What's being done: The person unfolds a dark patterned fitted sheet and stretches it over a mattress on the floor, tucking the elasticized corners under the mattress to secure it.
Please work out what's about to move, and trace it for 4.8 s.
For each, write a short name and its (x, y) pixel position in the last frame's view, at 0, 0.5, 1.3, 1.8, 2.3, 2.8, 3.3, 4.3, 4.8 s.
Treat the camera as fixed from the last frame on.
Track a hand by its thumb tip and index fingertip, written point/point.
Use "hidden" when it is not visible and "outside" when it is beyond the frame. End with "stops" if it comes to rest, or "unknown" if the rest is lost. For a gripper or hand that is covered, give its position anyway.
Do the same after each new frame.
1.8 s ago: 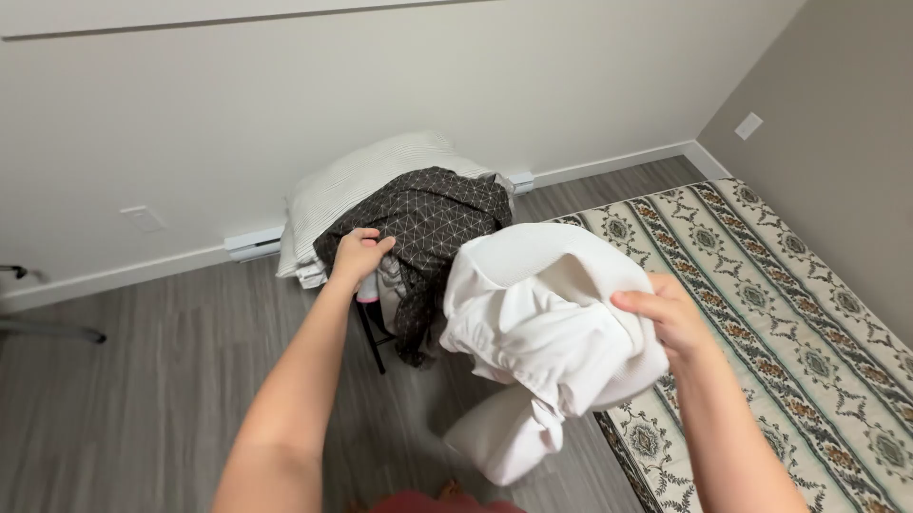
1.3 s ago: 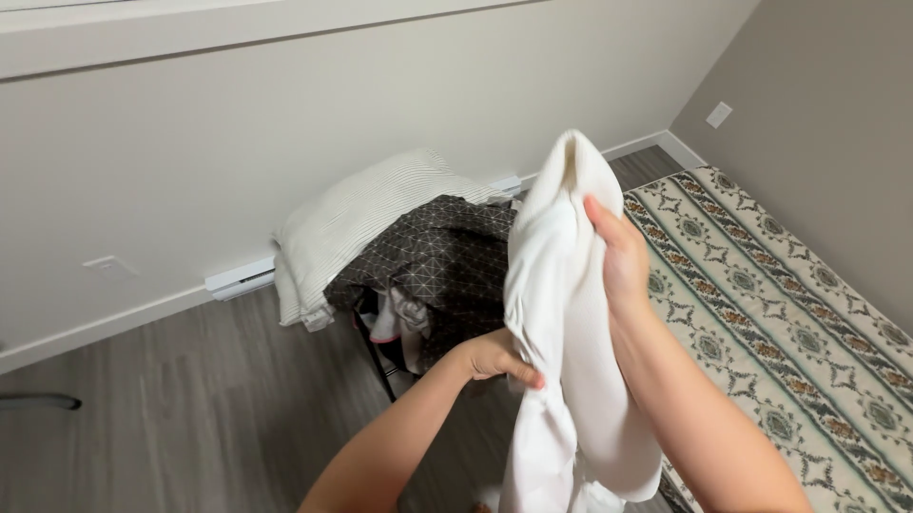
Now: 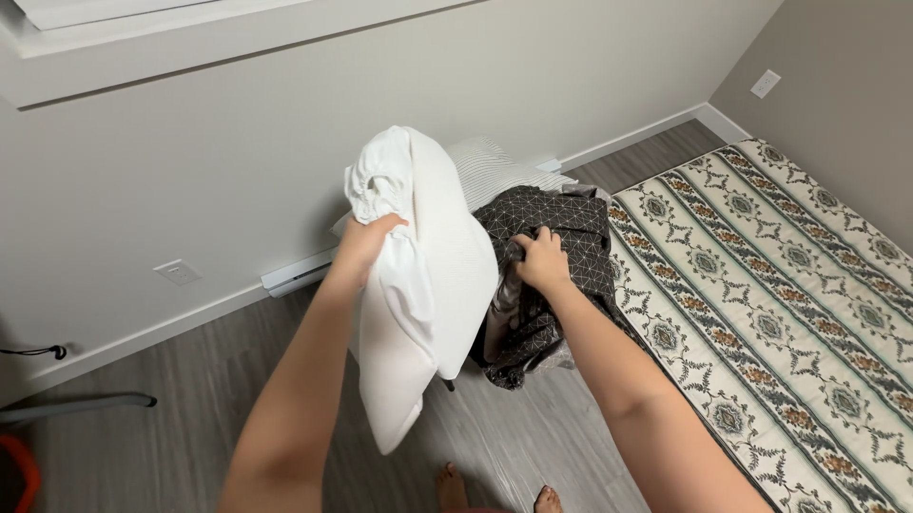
white mattress cover: (418, 278) (390, 293) (467, 308) (359, 326) (369, 291) (400, 284) (472, 279) (496, 241) (496, 241)
dark patterned pillowcase: (549, 235) (557, 243) (698, 320) (483, 135) (537, 173) stops
dark patterned fitted sheet: (525, 335) (525, 335) (525, 335) (525, 335) (539, 284) (582, 280) (874, 425) outside outside
left hand: (400, 220)/(394, 210) (359, 245)/(357, 239) (487, 264)/(479, 244) (313, 268)/(320, 264) (347, 213)/(343, 199) (390, 201)/(393, 205) (505, 193)/(510, 194) outside outside
right hand: (518, 268)/(513, 237) (635, 210)/(623, 196) (823, 254)/(808, 225) (584, 24)/outside (515, 238)/(544, 205) (697, 252)/(681, 232) outside outside unknown

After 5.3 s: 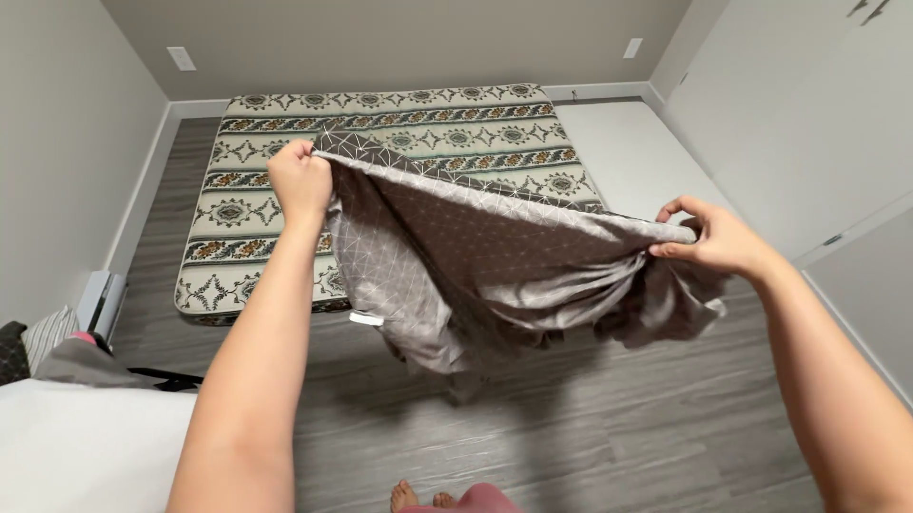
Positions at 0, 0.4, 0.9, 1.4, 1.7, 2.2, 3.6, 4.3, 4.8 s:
dark patterned fitted sheet: (499, 264) (548, 284) (467, 320) (411, 205) (404, 144) outside (349, 118) (355, 129) outside
left hand: (314, 158)/(323, 152) (266, 164)/(271, 155) (251, 227)/(264, 230) (189, 120)/(200, 118) (259, 70)/(269, 82) outside (182, 169)/(184, 167) (228, 169)/(233, 173) outside
right hand: (663, 248)/(667, 219) (793, 209)/(804, 205) (670, 232)/(659, 241) (655, 79)/(650, 78) (576, 25)/(568, 24) outside (451, 180)/(446, 182) (462, 168)/(458, 169) outside

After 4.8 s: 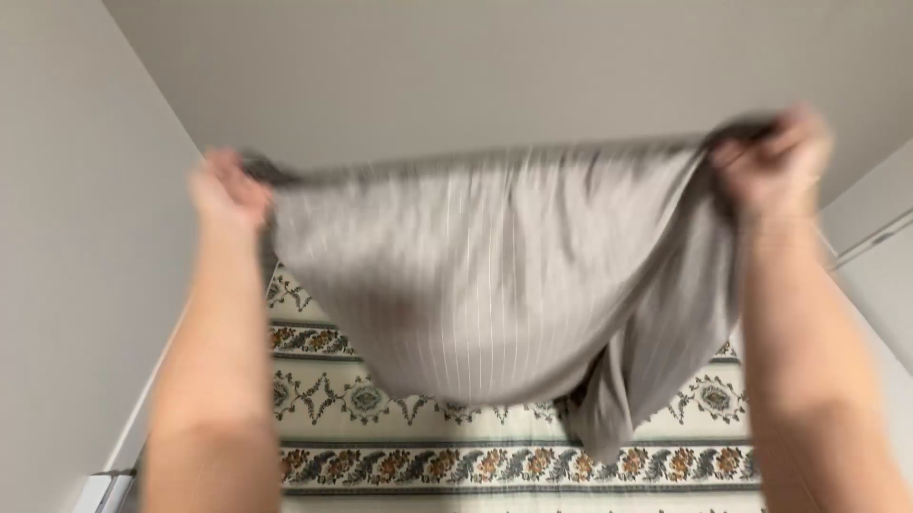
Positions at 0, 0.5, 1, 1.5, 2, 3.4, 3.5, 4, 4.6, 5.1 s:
dark patterned fitted sheet: (499, 271) (430, 260) (323, 406) (312, 467) (330, 462) (400, 408) (404, 407) (353, 414) (285, 450) (323, 431)
left hand: (215, 159)/(231, 157) outside (33, 512)/(47, 489) outside outside (162, 481)/(152, 462) (190, 501)/(180, 478) (199, 418)/(212, 417) outside outside
right hand: (745, 133)/(743, 128) (829, 252)/(812, 245) (599, 504)/(587, 494) outside outside/(365, 512) (671, 439)/(665, 420) (635, 478)/(626, 464) (505, 362)/(495, 370) (402, 455)/(395, 461) (331, 471)/(337, 475)

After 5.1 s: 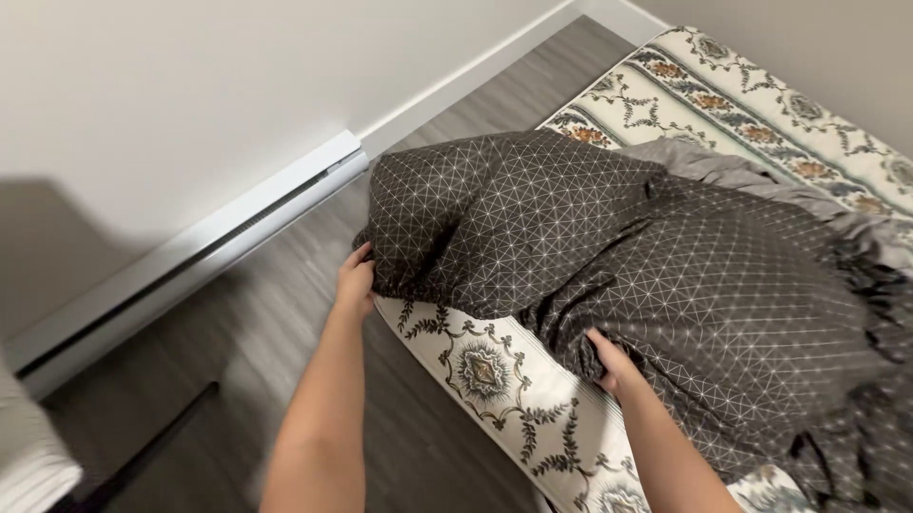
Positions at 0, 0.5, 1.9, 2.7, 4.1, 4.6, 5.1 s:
dark patterned fitted sheet: (642, 271) (616, 269) (599, 298) (563, 325) (560, 305) (548, 306) (541, 302)
left hand: (373, 262)/(371, 242) (380, 253)/(373, 238) (368, 271)/(385, 275) (363, 298)/(375, 295) (382, 289)/(391, 287) (405, 284)/(414, 282) (421, 307)/(429, 305)
right hand: (589, 329)/(581, 341) (561, 292)/(548, 294) (609, 405)/(619, 414) (478, 495)/(486, 467) (427, 370)/(435, 335) (426, 400)/(403, 346) (454, 363)/(459, 358)

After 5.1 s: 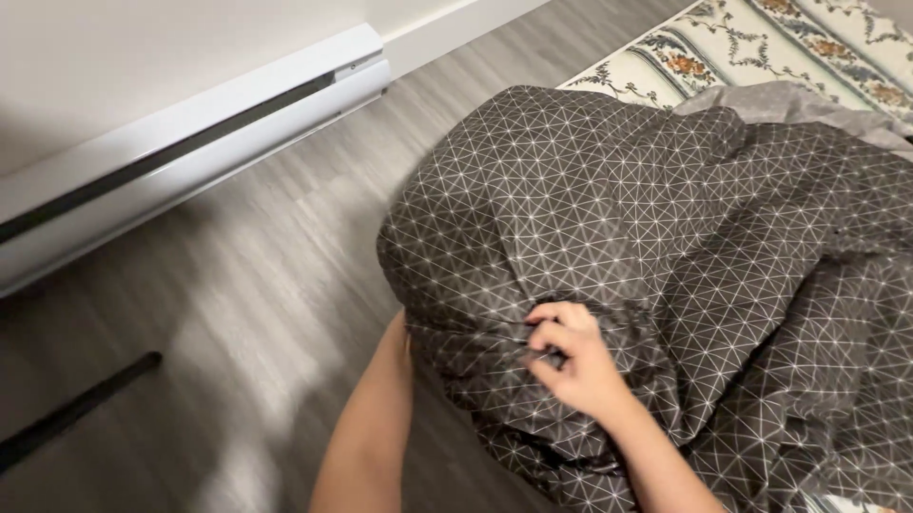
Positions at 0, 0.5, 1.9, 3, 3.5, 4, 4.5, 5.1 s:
dark patterned fitted sheet: (656, 278) (654, 281) (635, 265) (689, 291) (709, 295) (724, 327) (818, 370) (829, 338)
left hand: (449, 277)/(460, 276) (442, 289)/(452, 287) (397, 220)/(423, 240) (393, 269)/(394, 265) (418, 300)/(419, 299) (517, 353)/(467, 309) (734, 504)/(708, 400) (762, 500)/(759, 457)
right hand: (533, 363)/(545, 356) (512, 249)/(528, 205) (480, 176)/(499, 142) (536, 283)/(544, 223) (555, 356)/(563, 349) outside/(590, 426) outside/(807, 485) outside

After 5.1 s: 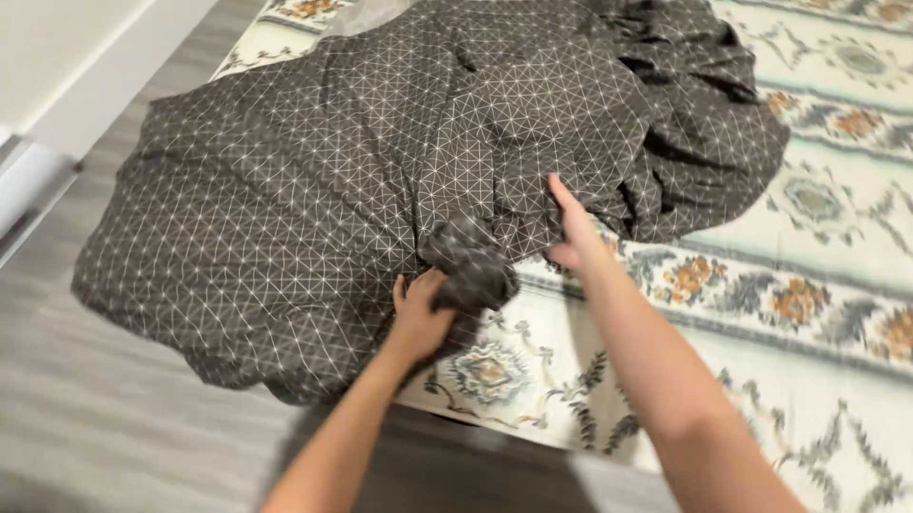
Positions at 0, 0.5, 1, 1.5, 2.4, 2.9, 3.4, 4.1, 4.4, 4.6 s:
dark patterned fitted sheet: (421, 171) (520, 175) (614, 224) (619, 290) (876, 386) outside outside outside outside outside
left hand: (451, 310)/(448, 281) (417, 312)/(419, 305) (673, 396)/(639, 350) (835, 491)/(806, 458) outside outside outside outside outside outside
right hand: (554, 180)/(532, 193) (761, 173)/(747, 172) (816, 284)/(787, 278) outside outside outside outside outside outside outside

